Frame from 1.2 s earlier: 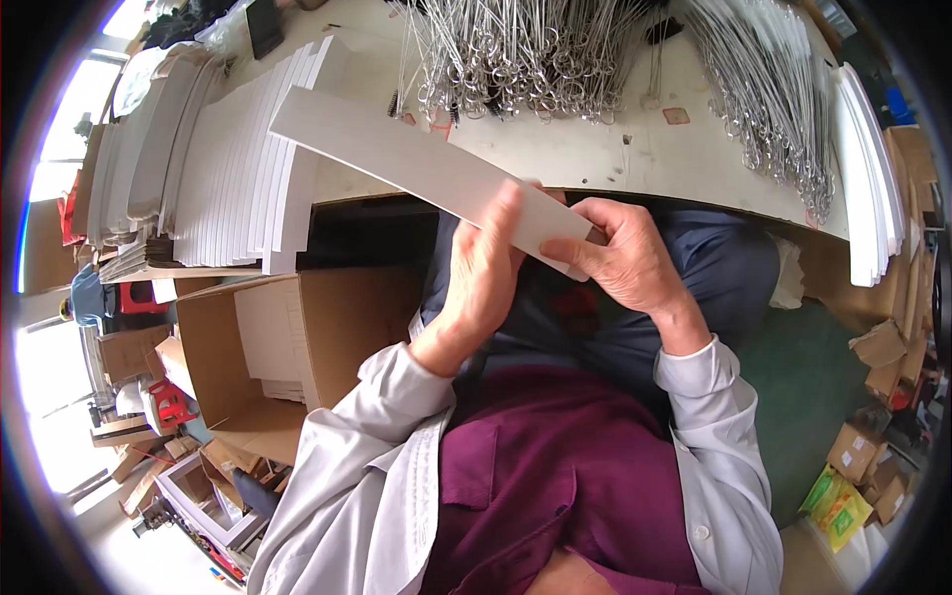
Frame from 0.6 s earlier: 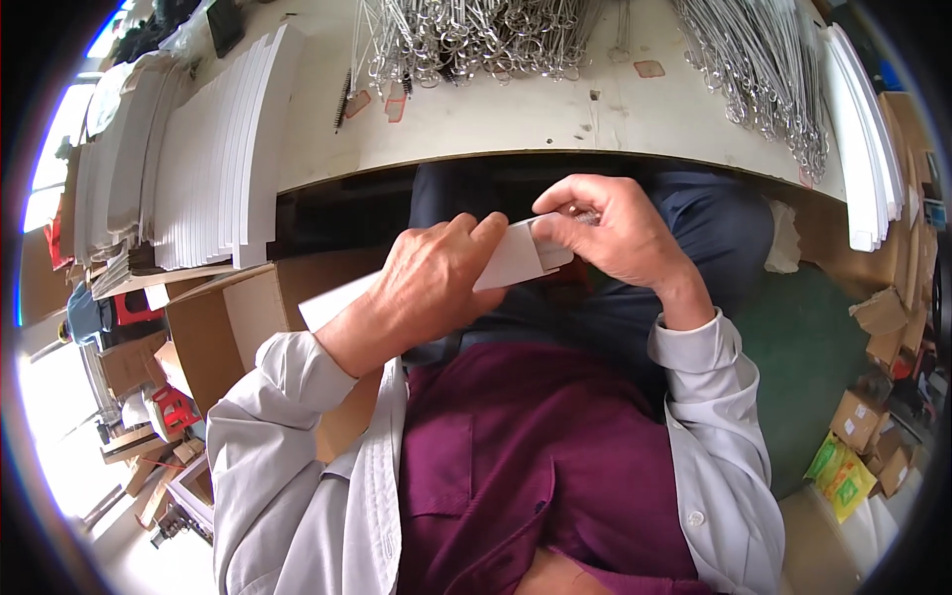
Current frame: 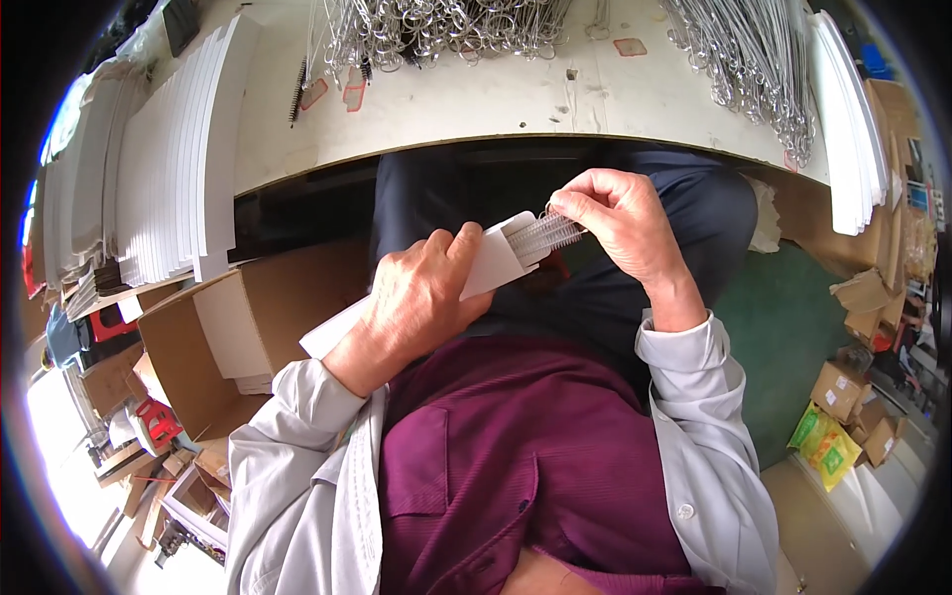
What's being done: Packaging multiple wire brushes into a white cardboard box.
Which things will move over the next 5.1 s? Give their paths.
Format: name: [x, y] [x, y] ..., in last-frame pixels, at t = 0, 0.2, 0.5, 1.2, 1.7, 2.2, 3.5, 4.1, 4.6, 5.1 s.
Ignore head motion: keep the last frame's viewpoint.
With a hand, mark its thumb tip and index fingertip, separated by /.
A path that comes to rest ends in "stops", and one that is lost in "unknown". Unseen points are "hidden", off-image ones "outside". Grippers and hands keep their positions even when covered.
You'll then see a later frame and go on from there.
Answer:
long white cardboard box: [419, 290] [419, 294] [422, 296] [426, 296] [443, 294] [466, 279] [479, 265] [482, 259] [489, 262] [491, 261]
bunch of wire brushes: [547, 235] [547, 236] [543, 238] [544, 235] [540, 246] [516, 235] hidden hidden hidden hidden
left hand: [477, 288]/[475, 227] [478, 291]/[477, 231] [479, 298]/[478, 236] [482, 294]/[479, 236] [491, 292]/[481, 240] [497, 285]/[478, 235] [507, 279]/[494, 212] [514, 272]/[503, 209] [514, 272]/[506, 216] [512, 265]/[492, 213]
right hand: [555, 195]/[553, 204] [561, 187]/[557, 197] [562, 198]/[562, 202] [558, 203]/[559, 204] [530, 235]/[542, 229] [496, 256]/[519, 188] [539, 245]/[528, 219] [532, 241]/[522, 252] [526, 243]/[522, 231] [511, 238]/[508, 228]

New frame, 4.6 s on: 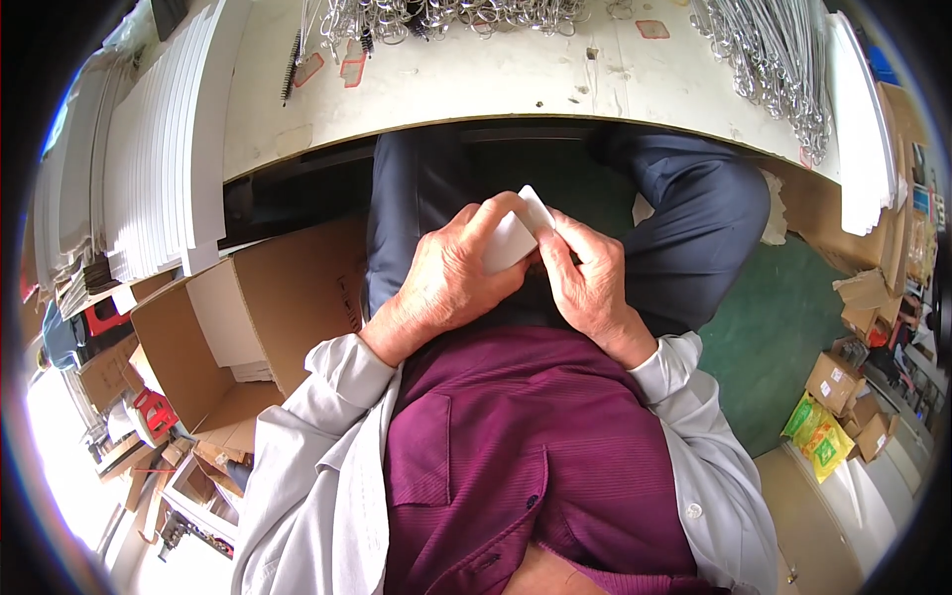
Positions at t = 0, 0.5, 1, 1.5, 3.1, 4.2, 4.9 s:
long white cardboard box: [497, 248] [499, 247] [503, 244] [499, 244] [209, 116] [98, 191] [112, 188]
left hand: [523, 259]/[516, 200] [520, 251]/[500, 196] [522, 256]/[503, 205] [522, 254]/[499, 202] [239, 67]/[218, 75] [98, 183]/[92, 183] [108, 179]/[105, 184]
right hand: [537, 229]/[532, 216] [521, 224]/[517, 213] [534, 215]/[530, 217] [523, 232]/[526, 209] [589, 81]/[589, 77] [607, 89]/[605, 82] [613, 91]/[614, 86]

